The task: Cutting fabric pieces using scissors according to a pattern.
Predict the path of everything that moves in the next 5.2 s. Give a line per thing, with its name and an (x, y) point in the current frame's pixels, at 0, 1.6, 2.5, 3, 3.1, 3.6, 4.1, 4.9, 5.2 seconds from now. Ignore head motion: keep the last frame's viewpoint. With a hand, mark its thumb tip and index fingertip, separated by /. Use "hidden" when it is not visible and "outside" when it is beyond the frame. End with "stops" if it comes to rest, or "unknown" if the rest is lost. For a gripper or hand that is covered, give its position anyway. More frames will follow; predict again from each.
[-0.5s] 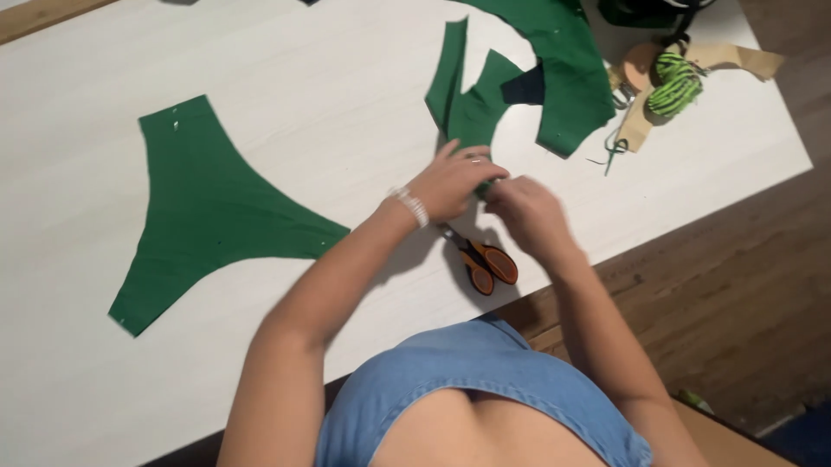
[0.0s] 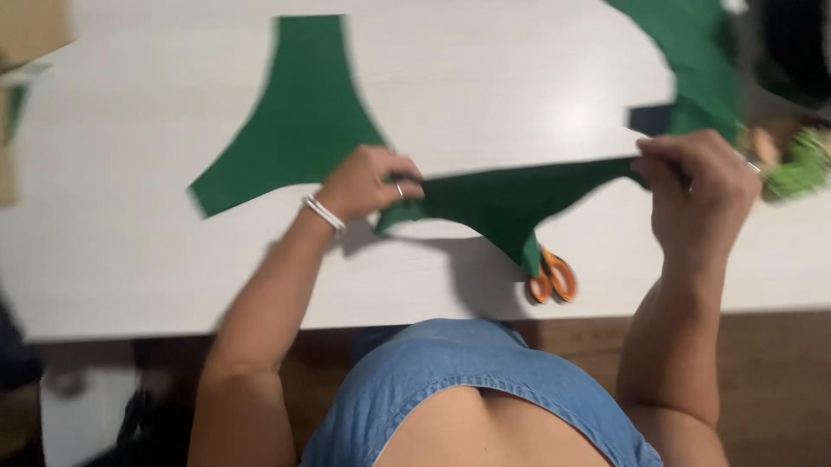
green cut fabric piece: (513, 208) (303, 164) stops
black and green layered fabric piece: (695, 62) (696, 129) (586, 120) (362, 106) (330, 73) (280, 118) (306, 151) (308, 147) (313, 139)
left hand: (419, 194)/(418, 185) (274, 204)/(281, 193) (499, 213)/(483, 144) (262, 124)/(260, 92) (224, 111)/(218, 81) (201, 170)/(200, 155) (217, 235)/(225, 234) (296, 133)/(276, 81) (298, 138)/(284, 84)
right hand: (641, 157)/(645, 139) (660, 207)/(676, 189) (654, 70)/(645, 76) unknown

